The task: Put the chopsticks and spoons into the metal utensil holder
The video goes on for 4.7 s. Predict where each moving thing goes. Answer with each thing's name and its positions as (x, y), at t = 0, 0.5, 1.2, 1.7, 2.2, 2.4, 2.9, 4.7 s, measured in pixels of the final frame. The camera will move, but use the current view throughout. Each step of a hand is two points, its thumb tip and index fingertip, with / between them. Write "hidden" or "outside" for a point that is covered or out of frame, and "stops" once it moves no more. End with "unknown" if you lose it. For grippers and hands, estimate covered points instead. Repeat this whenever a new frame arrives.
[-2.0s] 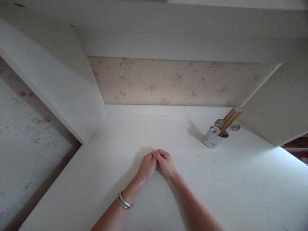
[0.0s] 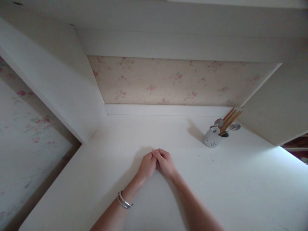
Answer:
perforated metal utensil holder: (213, 138) (213, 138) (213, 138) (213, 138) (205, 137) (176, 148) (157, 168) (154, 179)
bunch of wooden chopsticks and metal spoons: (229, 121) (229, 121) (229, 121) (229, 121) (218, 119) (177, 124) (136, 145) hidden
left hand: (157, 151)/(162, 156) (157, 151)/(162, 156) (158, 151)/(161, 160) (159, 151)/(156, 162) (157, 148)/(155, 155) (149, 143)/(150, 143) (137, 139)/(144, 140) unknown
right hand: (153, 150)/(157, 160) (153, 150)/(157, 160) (154, 150)/(158, 160) (213, 143)/(226, 144) (199, 133)/(205, 133) (176, 144)/(175, 141) (162, 152)/(149, 165) (155, 175)/(141, 173)

